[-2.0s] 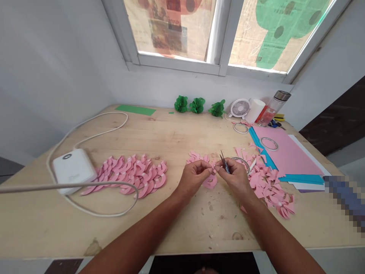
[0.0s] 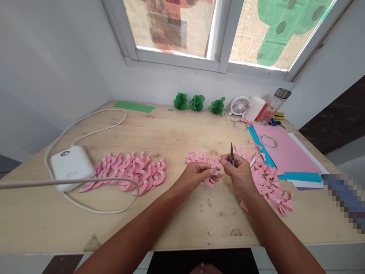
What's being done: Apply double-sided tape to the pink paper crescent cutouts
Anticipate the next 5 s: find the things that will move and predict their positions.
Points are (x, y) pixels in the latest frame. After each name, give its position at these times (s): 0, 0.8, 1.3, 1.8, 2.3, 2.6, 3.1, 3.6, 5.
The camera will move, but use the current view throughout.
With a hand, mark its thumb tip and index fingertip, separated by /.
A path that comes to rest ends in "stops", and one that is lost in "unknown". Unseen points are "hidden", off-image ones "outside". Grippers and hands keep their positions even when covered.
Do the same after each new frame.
small thread snips with blue handles: (232, 157) (231, 159) (223, 165) (225, 164) (227, 163) (227, 165) (227, 167) (224, 168) (223, 163)
pink paper crescent cutout: (213, 173) (205, 166) (209, 169) (212, 171) (212, 175) (208, 181) (205, 183) (203, 181) (207, 181)
left hand: (217, 171)/(220, 172) (209, 166)/(207, 171) (211, 169)/(210, 174) (216, 173)/(213, 177) (216, 170)/(215, 171) (216, 168)/(217, 171) (214, 169)/(217, 171) (211, 164)/(210, 167) (213, 167)/(212, 167)
right hand: (220, 161)/(222, 162) (221, 161)/(222, 164) (215, 166)/(212, 163) (217, 166)/(217, 166) (218, 164)/(218, 166) (216, 168)/(218, 170) (215, 171)/(217, 172) (213, 170)/(214, 172) (215, 166)/(216, 168)

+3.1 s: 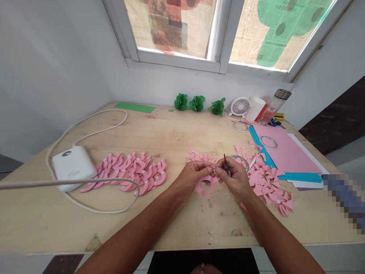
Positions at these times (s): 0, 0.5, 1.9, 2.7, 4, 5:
pink paper crescent cutout: (205, 183) (203, 181) (207, 181) (207, 179) (209, 176) (210, 177)
left hand: (215, 169)/(217, 171) (211, 164)/(211, 167) stops
right hand: (215, 171)/(217, 172) (214, 170)/(215, 172) (216, 166)/(216, 168) (215, 165)/(216, 169) (215, 165)/(213, 169) (218, 162)/(217, 165)

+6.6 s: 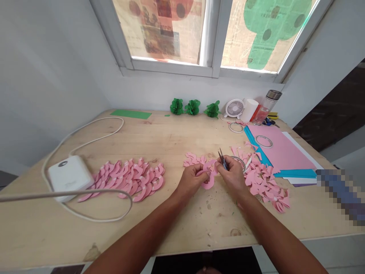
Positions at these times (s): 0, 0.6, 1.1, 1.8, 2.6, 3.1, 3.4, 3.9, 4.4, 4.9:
small thread snips with blue handles: (224, 161) (219, 165) (219, 165) (220, 167) (214, 167) (209, 169) (209, 171) (208, 173) stops
pink paper crescent cutout: (209, 174) (202, 163) (204, 162) (206, 161) (195, 149) (202, 150) (206, 155) (207, 158) stops
left hand: (211, 172)/(210, 177) (201, 163)/(199, 156) (205, 164)/(203, 158) (208, 168)/(209, 163) (201, 163)/(202, 161) (202, 168)/(205, 161) (203, 170)/(207, 167) (204, 171)/(206, 171) (204, 172)/(206, 173) (204, 170)/(205, 175)
right hand: (216, 163)/(217, 166) (212, 166)/(211, 166) (211, 166)/(208, 163) (213, 168)/(212, 171) (214, 171)/(210, 163) (211, 173)/(210, 170) (211, 174)/(212, 174) (210, 176)/(212, 175) stops

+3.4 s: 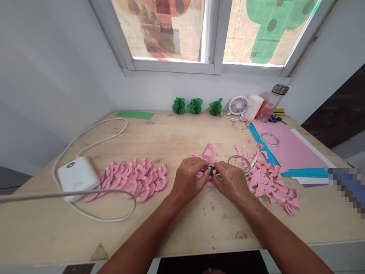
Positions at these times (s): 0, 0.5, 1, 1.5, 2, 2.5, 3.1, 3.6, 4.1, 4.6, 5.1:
pink paper crescent cutout: (209, 155) (210, 158) (210, 160) (210, 159) (206, 159) stops
left hand: (207, 170)/(210, 167) (207, 171)/(210, 171) (207, 172)/(209, 173) (208, 170)/(208, 175) (205, 168)/(208, 173) (205, 162)/(205, 167) (207, 162)/(210, 166) (208, 163)/(211, 166) stops
right hand: (215, 174)/(216, 174) (214, 177)/(216, 175) (214, 178)/(216, 176) (214, 178)/(216, 177) (216, 177)/(215, 174) (213, 171)/(210, 164) (215, 167)/(211, 164) (216, 167)/(211, 165) (215, 167)/(212, 165) (215, 166)/(214, 168) (215, 168)/(214, 170)

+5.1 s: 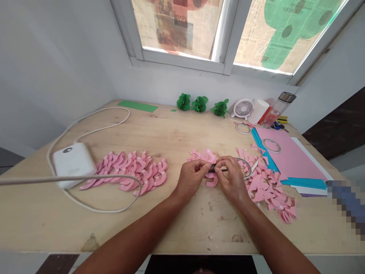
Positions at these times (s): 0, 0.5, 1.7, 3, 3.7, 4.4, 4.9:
left hand: (214, 165)/(216, 169) (213, 163)/(214, 168) (210, 162)/(212, 166) (215, 168)/(212, 171) (213, 167)/(210, 173) (212, 165)/(208, 175) (206, 158)/(204, 169)
right hand: (218, 169)/(217, 170) (217, 170)/(216, 172) (226, 163)/(225, 165) (224, 166)/(223, 168) stops

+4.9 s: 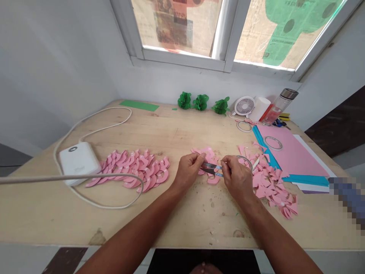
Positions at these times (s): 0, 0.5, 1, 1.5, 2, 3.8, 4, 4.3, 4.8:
pink paper crescent cutout: (206, 155) (209, 156) (212, 157) (212, 157) (213, 158) hidden (214, 159) (213, 159) hidden

